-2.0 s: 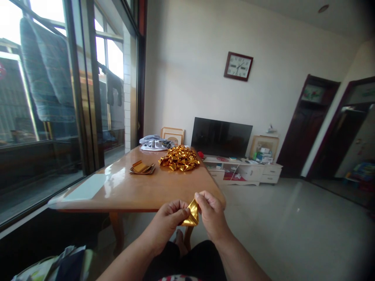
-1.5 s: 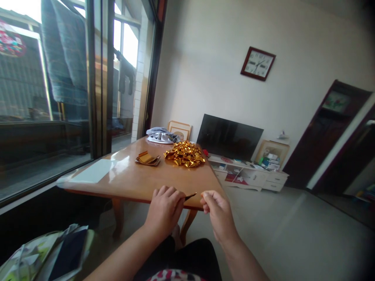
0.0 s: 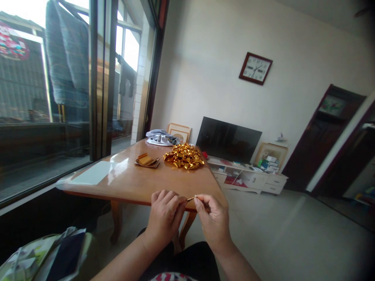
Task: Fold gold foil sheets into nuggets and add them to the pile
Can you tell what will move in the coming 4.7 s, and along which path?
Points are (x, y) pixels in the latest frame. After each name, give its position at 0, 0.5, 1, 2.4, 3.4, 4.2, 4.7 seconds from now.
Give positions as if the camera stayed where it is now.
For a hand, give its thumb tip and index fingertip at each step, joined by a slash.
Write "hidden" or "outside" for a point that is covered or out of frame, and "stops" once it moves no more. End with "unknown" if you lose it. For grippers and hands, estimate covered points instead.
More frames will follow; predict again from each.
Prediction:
gold foil piece folded into a nugget: (190, 199) (191, 200) (192, 202) (188, 213) (185, 204) (189, 201) (189, 202)
left hand: (184, 204)/(187, 204) (185, 205)/(187, 206) (186, 207)/(188, 207) (189, 205)/(188, 212) (182, 204)/(182, 196) stops
right hand: (198, 202)/(196, 200) (198, 203)/(198, 205) (197, 201)/(198, 206) (197, 199)/(196, 206) (202, 200)/(201, 203) (205, 200)/(205, 203) unknown

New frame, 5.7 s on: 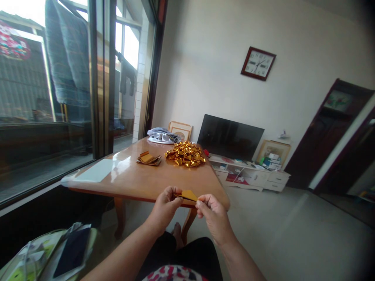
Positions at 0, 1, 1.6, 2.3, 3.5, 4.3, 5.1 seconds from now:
gold foil piece folded into a nugget: (189, 197) (189, 196) (187, 197) (189, 198) (188, 201) (189, 203) (187, 189)
left hand: (183, 199)/(181, 193) (184, 197)/(184, 196) (183, 198)/(184, 191) (185, 202)/(189, 197) (181, 203)/(183, 202) (181, 205)/(186, 191) (180, 188)/(181, 187)
right hand: (199, 201)/(199, 202) (194, 200)/(193, 195) (196, 202)/(192, 194) (196, 204)/(192, 196) (196, 205)/(196, 211) (197, 206)/(197, 209) (195, 191)/(196, 199)

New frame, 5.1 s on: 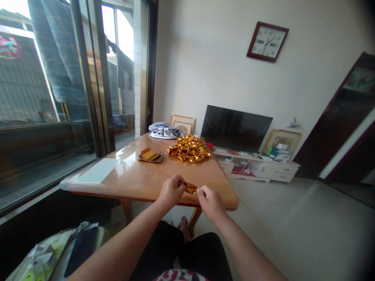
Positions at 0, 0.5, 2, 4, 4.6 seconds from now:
gold foil piece folded into a nugget: (191, 188) (191, 176) (187, 159) (197, 157) hidden
left hand: (183, 187)/(184, 186) (188, 173)/(187, 174) (185, 159)/(186, 162) (173, 153)/(175, 157) (173, 153)/(175, 158)
right hand: (200, 190)/(201, 198) (198, 174)/(200, 181) (194, 160)/(194, 166) (200, 151)/(200, 153) (199, 154)/(199, 155)

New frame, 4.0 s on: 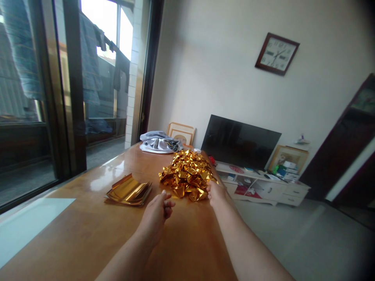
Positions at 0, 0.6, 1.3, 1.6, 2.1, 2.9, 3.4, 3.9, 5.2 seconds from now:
left hand: (167, 191)/(171, 196) (168, 191)/(171, 196) (167, 192)/(168, 197) (168, 195)/(168, 199) (167, 189)/(166, 192) (159, 182)/(157, 186) (160, 182)/(156, 186) (175, 194)/(170, 199) (179, 200)/(175, 207)

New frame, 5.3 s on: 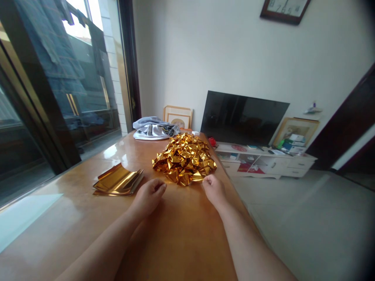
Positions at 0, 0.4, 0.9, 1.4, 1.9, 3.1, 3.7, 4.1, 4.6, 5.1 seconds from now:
gold foil nugget: (197, 178) (201, 176) (200, 171) (179, 183) (175, 188) (179, 181) (179, 187) (179, 182) (178, 175) (182, 165)
left hand: (168, 187)/(164, 193) (168, 186)/(163, 193) (172, 186)/(168, 191) (172, 184)/(172, 190) (170, 183)/(168, 189) (171, 185)/(168, 190) (169, 185)/(173, 187) (171, 185)/(170, 190) (172, 177)/(168, 181) (185, 171)/(184, 172)
right hand: (205, 182)/(204, 184) (208, 181)/(208, 184) (206, 179)/(208, 182) (188, 190)/(187, 192) (187, 192)/(189, 196) (188, 186)/(187, 187) (192, 179)/(190, 189) (191, 182)/(192, 192) (186, 193)/(187, 197) (184, 196)/(185, 199)

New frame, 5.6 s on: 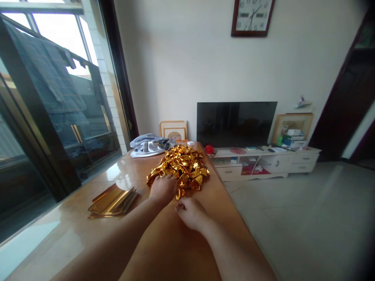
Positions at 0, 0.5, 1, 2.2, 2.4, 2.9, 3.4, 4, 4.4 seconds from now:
flat gold foil sheet: (113, 200) (113, 200) (113, 200) (113, 200) (113, 200) (107, 196) (108, 195) (104, 194) (105, 188)
left hand: (177, 183)/(174, 187) (152, 189)/(151, 193) unknown
right hand: (178, 208)/(179, 212) (180, 207)/(181, 211) (189, 198)/(190, 204) (188, 200)/(191, 206) (188, 200)/(191, 206) (189, 200)/(190, 205) (188, 200)/(190, 206) (189, 199)/(190, 205) (189, 198)/(191, 203)

